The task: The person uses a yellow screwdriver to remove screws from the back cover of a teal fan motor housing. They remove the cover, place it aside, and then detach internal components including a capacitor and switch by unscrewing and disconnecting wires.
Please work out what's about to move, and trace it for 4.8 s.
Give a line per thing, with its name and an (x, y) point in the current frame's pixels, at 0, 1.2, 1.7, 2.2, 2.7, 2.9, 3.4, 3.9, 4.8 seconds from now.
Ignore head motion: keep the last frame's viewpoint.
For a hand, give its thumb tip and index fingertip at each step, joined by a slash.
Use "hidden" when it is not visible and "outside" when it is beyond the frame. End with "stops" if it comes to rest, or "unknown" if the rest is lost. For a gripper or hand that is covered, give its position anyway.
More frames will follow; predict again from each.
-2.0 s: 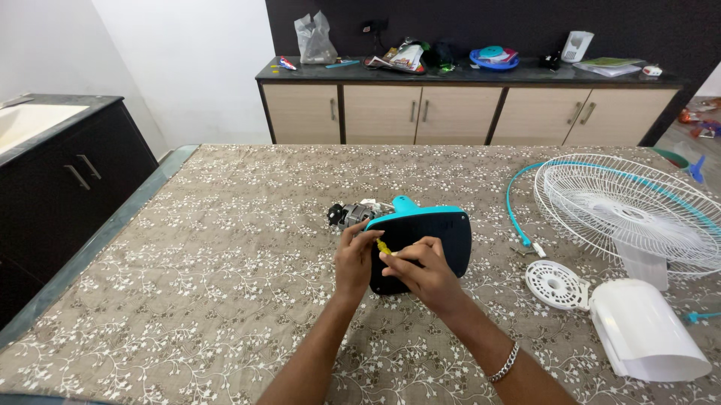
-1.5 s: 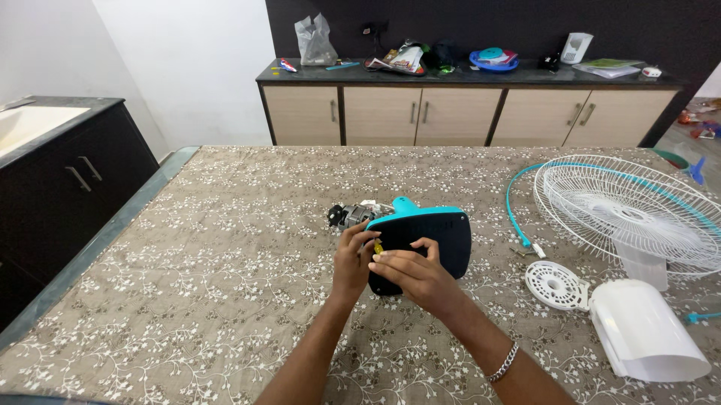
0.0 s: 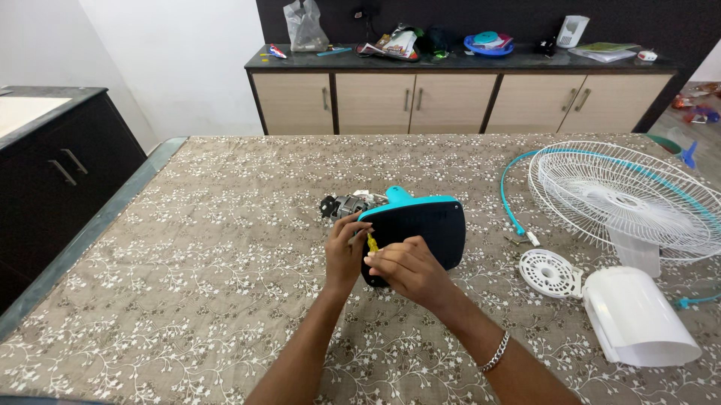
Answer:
yellow screwdriver: (372, 244) (370, 238) (371, 241) (372, 242) (367, 237) (373, 241) (369, 236) (369, 238) (421, 241)
left hand: (367, 230)/(367, 224) (364, 242)/(352, 215) (363, 242)/(349, 214) (365, 243)/(352, 216) (367, 243)/(351, 215) (364, 242)/(352, 215) (361, 234)/(357, 218) (364, 232)/(364, 221) (371, 224)/(374, 219)
right hand: (370, 274)/(368, 260) (374, 264)/(368, 254) (374, 265)/(370, 253) (368, 267)/(366, 254) (369, 263)/(361, 257) (370, 266)/(371, 251) (377, 267)/(369, 258) (373, 268)/(367, 254) (411, 242)/(419, 236)

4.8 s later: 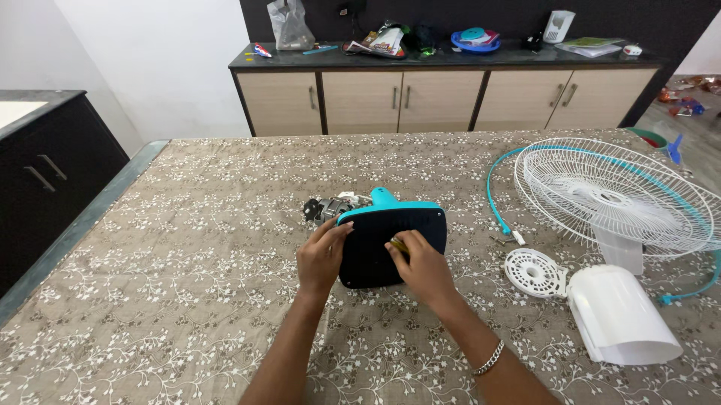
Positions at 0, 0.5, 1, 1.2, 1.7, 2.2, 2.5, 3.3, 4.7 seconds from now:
yellow screwdriver: (398, 244) (437, 237) (445, 245) (440, 247) (436, 250) (432, 253) (431, 253) (423, 258) (437, 255)
teal fan base with black cover and motor: (390, 242) (391, 241) (393, 243) (386, 243) (384, 244) (384, 244) (384, 243) (367, 239) (380, 244)
left hand: (346, 229)/(349, 224) (352, 224)/(343, 223) (346, 231)/(351, 224) (337, 228)/(338, 223) (345, 225)/(333, 220) (335, 225)/(337, 222) (343, 222)/(332, 223) (319, 216)/(307, 222) (330, 221)/(320, 230)
right hand: (387, 246)/(396, 239) (424, 236)/(438, 231) (427, 237)/(443, 242) (422, 241)/(437, 246) (421, 242)/(435, 245) (417, 248)/(428, 249) (417, 247)/(428, 250) (409, 254)/(420, 252) (417, 247)/(431, 236)

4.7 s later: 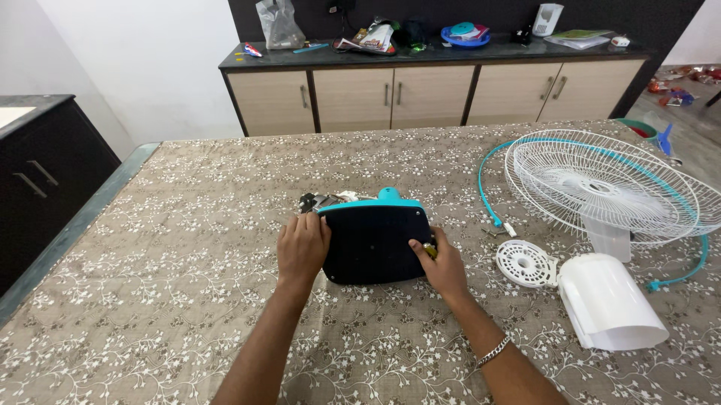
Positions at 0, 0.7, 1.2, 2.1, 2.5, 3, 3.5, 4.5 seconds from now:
yellow screwdriver: (430, 250) (430, 250) (427, 247) (530, 220) (530, 220) (476, 215) (392, 286) (391, 284)
teal fan base with black cover and motor: (374, 240) (373, 240) (380, 242) (377, 242) (379, 242) (395, 218) (380, 205) (378, 207)
small silver screw: (332, 278) (332, 278) (332, 278) (332, 278) (332, 278) (332, 278) (332, 278) (363, 257)
left hand: (324, 219)/(315, 227) (342, 223)/(337, 238) (397, 249)/(400, 243) (355, 244)/(328, 226) (349, 254)/(332, 228) (360, 238)/(353, 225) (353, 245)/(349, 228) (358, 243)/(348, 225)
right hand: (411, 242)/(425, 231) (411, 239)/(430, 222) (407, 244)/(404, 243) (517, 227)/(529, 230) (517, 230)/(524, 229) (483, 206)/(473, 212) (379, 284)/(388, 279) (378, 283)/(383, 280)

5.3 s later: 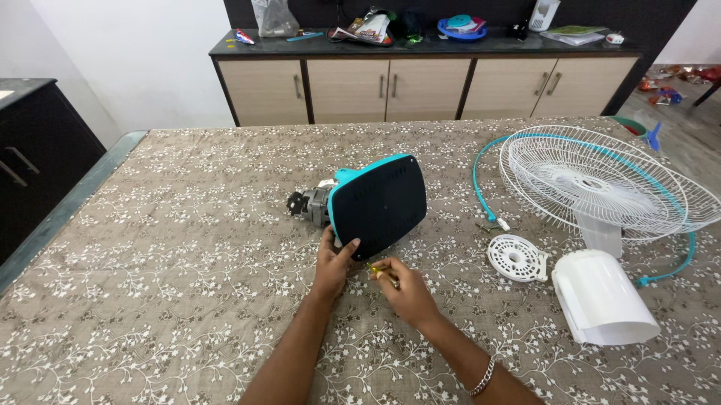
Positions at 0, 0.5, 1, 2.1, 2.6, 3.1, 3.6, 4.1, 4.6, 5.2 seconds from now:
right hand: (378, 274)/(375, 268) (385, 265)/(364, 282) (380, 276)/(377, 266) (378, 273)/(378, 267) (382, 269)/(386, 262) (381, 275)/(386, 260) (385, 280)/(386, 269) (383, 272)/(384, 269) (388, 279)/(393, 273) (377, 283)/(377, 271)

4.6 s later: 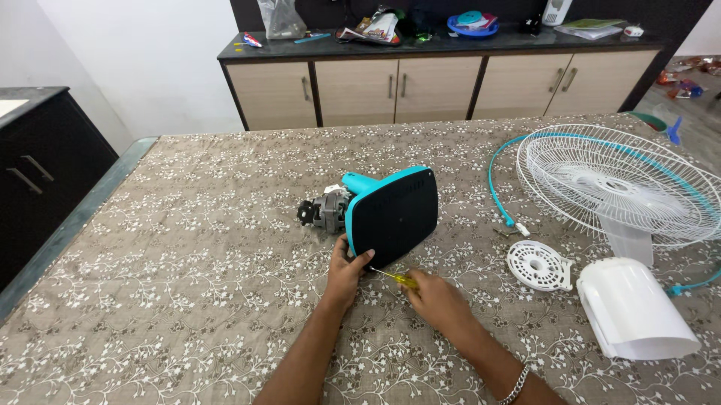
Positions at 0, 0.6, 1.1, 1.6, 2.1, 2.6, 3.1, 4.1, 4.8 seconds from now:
yellow screwdriver: (400, 279) (390, 286) (398, 275) (388, 263) (389, 260) (439, 233) (461, 236) (453, 245) (487, 248)
teal fan base with black cover and motor: (390, 216) (392, 215) (396, 224) (397, 225) (399, 224) (396, 223) (389, 224) (371, 233) (371, 232)
small silver screw: (372, 268) hidden hidden hidden hidden hidden hidden (390, 264) hidden
left hand: (372, 251)/(361, 233) (374, 249)/(363, 231) (350, 259)/(334, 229) (364, 277)/(357, 264) (362, 272)/(355, 266) (358, 264)/(351, 263) (353, 266)/(347, 263) (390, 271)/(386, 263) (436, 264)/(438, 258)
right hand: (405, 287)/(410, 280) (394, 292)/(394, 278) (399, 285)/(401, 272) (391, 269)/(387, 258) (384, 268)/(387, 258) (419, 244)/(445, 234) (441, 237)/(451, 239) (437, 240)/(428, 245) (469, 248)/(466, 250)

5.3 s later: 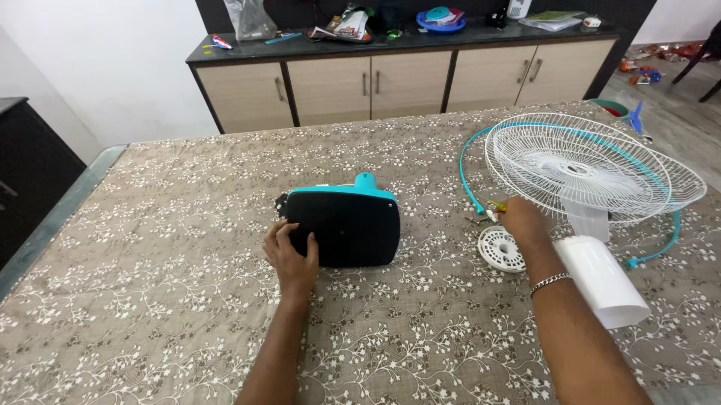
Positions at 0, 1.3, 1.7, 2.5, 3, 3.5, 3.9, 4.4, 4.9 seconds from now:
yellow screwdriver: (500, 207) (411, 214) (412, 222) (419, 223) (412, 213) (414, 215) (404, 212) (405, 216) (408, 218)
left hand: (311, 237)/(294, 225) (394, 214)/(395, 185) (389, 207)/(391, 188) (390, 207)/(392, 188) (391, 208)/(393, 185) (395, 205)/(398, 195) (391, 203)/(394, 196) (391, 203)/(393, 199) (396, 206)/(396, 196)
right hand: (496, 216)/(499, 212) (412, 224)/(414, 208) (415, 230)/(414, 216) (414, 226)/(418, 210) (414, 225)/(415, 219) (409, 219)/(413, 210) (400, 227)/(411, 214) (405, 235)/(407, 226) (413, 238)/(409, 226)

